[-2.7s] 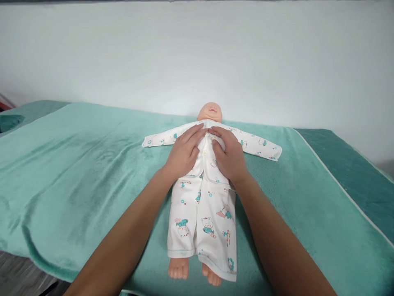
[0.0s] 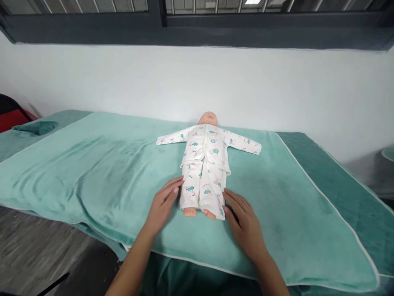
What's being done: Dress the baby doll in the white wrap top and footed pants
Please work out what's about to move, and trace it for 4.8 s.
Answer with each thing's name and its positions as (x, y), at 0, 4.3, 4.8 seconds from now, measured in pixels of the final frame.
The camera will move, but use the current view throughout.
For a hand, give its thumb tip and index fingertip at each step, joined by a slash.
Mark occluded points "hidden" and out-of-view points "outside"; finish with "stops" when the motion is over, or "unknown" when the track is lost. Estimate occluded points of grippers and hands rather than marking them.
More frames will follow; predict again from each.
crumpled bundle of white baby clothes: hidden (201, 206) (252, 196)
left hand: (178, 188)/(185, 183) (185, 240)/(182, 205) (177, 215)/(177, 202)
right hand: (225, 209)/(221, 193) (227, 193)/(200, 187) unknown

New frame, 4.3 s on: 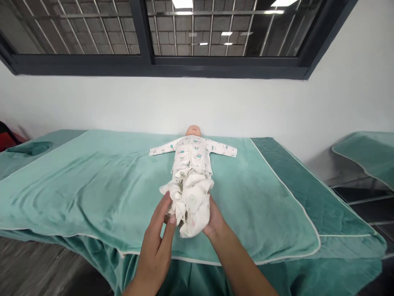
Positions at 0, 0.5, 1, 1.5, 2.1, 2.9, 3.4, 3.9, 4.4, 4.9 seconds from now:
crumpled bundle of white baby clothes: (190, 202) (233, 189) (261, 180) stops
left hand: (174, 216)/(171, 195) (169, 207)/(169, 199) (186, 138)/(189, 136) (190, 136)/(196, 135) stops

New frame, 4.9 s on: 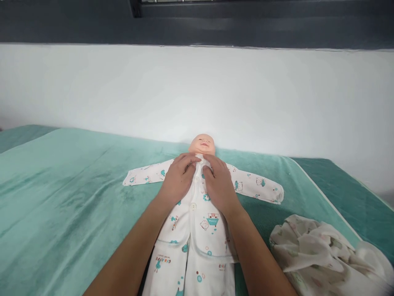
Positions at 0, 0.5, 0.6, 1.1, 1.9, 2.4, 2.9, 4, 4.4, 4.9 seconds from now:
left hand: (193, 162)/(203, 160) (193, 161)/(201, 159) (193, 161)/(201, 159) (194, 161)/(200, 160) (194, 164)/(207, 161) (193, 164)/(203, 162) (192, 179)/(196, 179) (195, 179)/(195, 181) (194, 182)/(195, 183) (191, 179)/(195, 183)
right hand: (207, 165)/(200, 156) (207, 166)/(203, 157) (208, 165)/(205, 158) (212, 164)/(203, 162) (209, 165)/(202, 156) (213, 167)/(211, 161) (206, 179)/(202, 178) (199, 178)/(198, 183) stops

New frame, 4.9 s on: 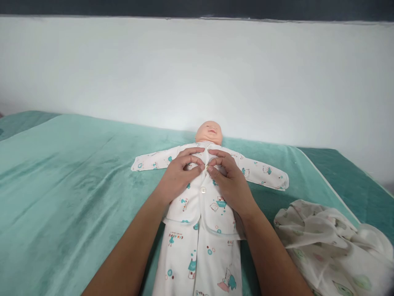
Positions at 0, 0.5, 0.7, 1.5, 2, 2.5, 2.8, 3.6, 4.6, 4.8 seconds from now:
left hand: (201, 166)/(204, 169) (201, 166)/(202, 170) (201, 165)/(202, 170) (202, 165)/(203, 166) (202, 165)/(203, 166) (203, 165)/(203, 166) (204, 165)/(202, 167) (201, 168)/(202, 171) (204, 167)/(206, 169) (207, 172)/(208, 177)
right hand: (209, 166)/(208, 169) (210, 164)/(209, 168) (210, 164)/(209, 168) (209, 166)/(207, 167) (209, 167)/(206, 166) (207, 169)/(205, 168) (207, 168)/(205, 168) (208, 166)/(209, 170) (216, 161)/(217, 165) (216, 160)/(214, 165)

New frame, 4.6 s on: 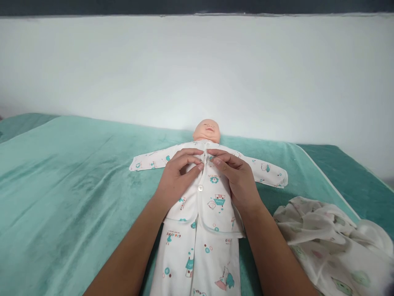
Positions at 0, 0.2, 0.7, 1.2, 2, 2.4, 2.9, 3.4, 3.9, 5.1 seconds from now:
left hand: (202, 165)/(204, 167) (205, 169)/(205, 174) (204, 188)/(199, 189) (203, 190)/(196, 188) (203, 189)/(194, 187) (202, 188)/(194, 188) (196, 187)/(195, 188) (194, 188)/(198, 188) (195, 187)/(196, 191) (200, 185)/(208, 180)
right hand: (213, 159)/(214, 163) (213, 158)/(212, 163) (213, 157)/(215, 160) (210, 161)/(211, 161) (208, 162)/(202, 157) (212, 161)/(215, 167) (237, 149)/(240, 165) (230, 151)/(229, 167) (205, 179)/(216, 197) (207, 174)/(218, 190)

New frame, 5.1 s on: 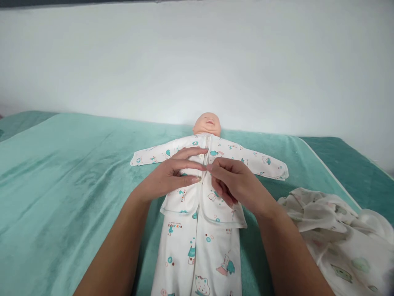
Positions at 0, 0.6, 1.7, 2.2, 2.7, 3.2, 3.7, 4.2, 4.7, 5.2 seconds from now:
white printed button-up baby jacket: (204, 176) (204, 176) (206, 176) (211, 173) (207, 173) (208, 171) (206, 173) (209, 175) (213, 176) (208, 173)
baby doll in printed pants: (201, 201) (201, 201) (201, 201) (201, 201) (201, 201) (201, 201) (208, 195) (210, 196) (216, 197) (205, 198)
left hand: (200, 178)/(208, 172) (199, 170)/(190, 173) (191, 158)/(185, 162) (150, 147)/(145, 146) (175, 147)/(179, 140) (165, 147)/(176, 140) (160, 146)/(165, 142) (160, 145)/(163, 143) (161, 150)/(165, 136) (153, 152)/(160, 142)
right hand: (207, 166)/(219, 182) (209, 165)/(213, 161) (212, 159)/(221, 169) (261, 152)/(264, 158) (233, 153)/(224, 143) (225, 141)/(220, 131) (185, 152)/(185, 145) (176, 150)/(171, 147) (183, 142)/(184, 143) (212, 133)/(208, 133)

